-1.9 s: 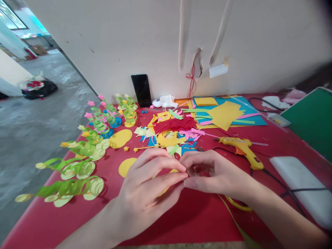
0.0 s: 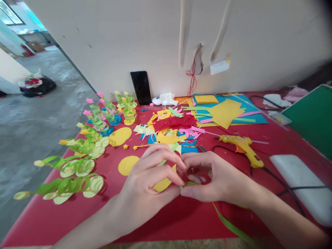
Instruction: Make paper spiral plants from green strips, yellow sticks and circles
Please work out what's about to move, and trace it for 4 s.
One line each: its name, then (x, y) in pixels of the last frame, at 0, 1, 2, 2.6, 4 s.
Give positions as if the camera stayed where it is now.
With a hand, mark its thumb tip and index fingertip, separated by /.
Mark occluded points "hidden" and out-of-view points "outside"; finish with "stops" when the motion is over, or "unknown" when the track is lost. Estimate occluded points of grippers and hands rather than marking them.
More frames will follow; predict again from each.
green paper strip: (215, 208) (187, 188) (222, 209) (224, 213) (210, 215)
left hand: (182, 180)/(182, 189) (181, 182)/(171, 193) (183, 187)/(192, 190) (189, 197)/(195, 200) (188, 197)/(196, 204)
right hand: (181, 195)/(184, 188) (178, 203)/(179, 188) (182, 196)/(186, 189) (184, 204)/(189, 196) (183, 201)/(185, 197)

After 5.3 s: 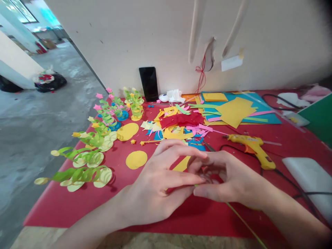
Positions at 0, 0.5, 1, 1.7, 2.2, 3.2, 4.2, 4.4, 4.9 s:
green paper strip: (231, 207) (225, 207) (217, 202) (232, 215) (196, 191) (204, 187) (193, 174) (189, 172) (191, 170)
left hand: (195, 180)/(208, 183) (193, 179)/(193, 186) (194, 179)/(204, 182) (198, 189)/(200, 192) (196, 190)/(189, 195) (190, 174)/(199, 173) (188, 172)/(194, 173) (189, 171)/(193, 173) (194, 174)/(191, 166)
right hand: (193, 196)/(192, 185) (188, 191)/(192, 183) (194, 190)/(191, 181) (192, 193)/(193, 188) (190, 204)/(190, 189) (198, 175)/(189, 174) (193, 169)/(190, 165) (196, 179)/(194, 169) (194, 171)/(196, 169)

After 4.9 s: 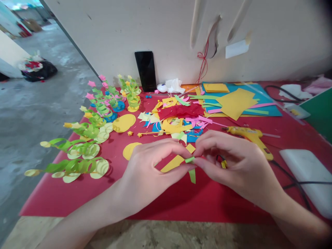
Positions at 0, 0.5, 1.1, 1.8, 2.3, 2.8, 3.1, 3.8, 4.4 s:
green paper strip: (190, 161) (191, 159) (191, 160) (231, 190) (201, 171) (210, 171) (212, 167) (214, 165) (241, 193)
left hand: (194, 165)/(190, 157) (190, 161)/(191, 154) (189, 161)/(197, 160) (190, 168)/(206, 164) (193, 168)/(192, 175) (188, 168)/(201, 174) (189, 169)/(203, 168) (191, 166)/(205, 166) (190, 165)/(203, 163)
right hand: (194, 162)/(196, 160) (195, 155)/(197, 157) (199, 157)/(199, 153) (191, 172)/(190, 169) (188, 184)/(186, 173) (193, 183)/(191, 170) (193, 174)/(194, 173) (193, 170)/(194, 170) (190, 172)/(193, 172)

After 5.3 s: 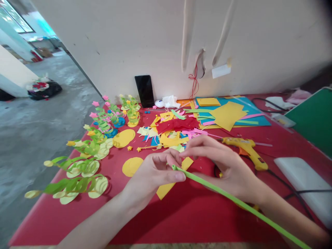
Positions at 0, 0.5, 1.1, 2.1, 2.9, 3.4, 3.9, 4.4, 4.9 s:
green paper strip: (218, 190) (231, 179) (218, 198) (210, 198) (210, 206) (223, 210) (212, 220) (216, 213) (204, 214)
left hand: (187, 175)/(180, 171) (187, 173)/(189, 169) (188, 173)/(188, 169) (195, 186)/(184, 177) (196, 197)/(191, 185) (191, 199)/(199, 194) (197, 205)/(198, 196) (195, 204)/(197, 195) (198, 209)/(190, 196)
right hand: (193, 173)/(182, 158) (190, 169)/(184, 167) (190, 175)/(184, 165) (188, 177)/(185, 179) (189, 182)/(186, 178) (197, 183)/(187, 185) (191, 188)/(182, 191) (191, 182)/(186, 188) (187, 182)/(182, 189)

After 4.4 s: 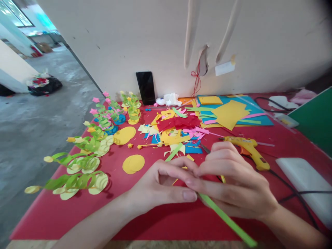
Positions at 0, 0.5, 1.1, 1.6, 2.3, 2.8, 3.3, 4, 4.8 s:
green paper strip: (220, 214) (208, 214) (205, 202) hidden hidden hidden hidden hidden hidden
left hand: (198, 204)/(200, 194) (201, 209)/(193, 195) (203, 209)/(196, 198) (178, 161)/(180, 165) (185, 160)/(186, 152) (168, 171)/(168, 178) (164, 167)/(163, 177) (166, 166)/(165, 176) (165, 166)/(166, 175)
right hand: (194, 181)/(188, 188) (190, 181)/(184, 188) (189, 182)/(182, 187) (187, 185)/(166, 179) (128, 217)/(132, 193) (163, 100)/(164, 96) unknown

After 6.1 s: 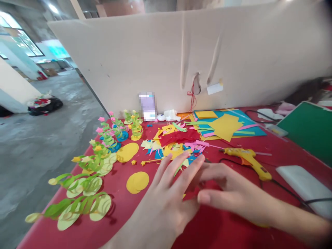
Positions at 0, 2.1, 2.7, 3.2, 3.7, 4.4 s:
right hand: (191, 197)/(189, 198) (157, 117)/(158, 114) (154, 122)/(157, 120) (192, 162)/(185, 166) (187, 195)/(184, 189) (191, 188)/(189, 188)

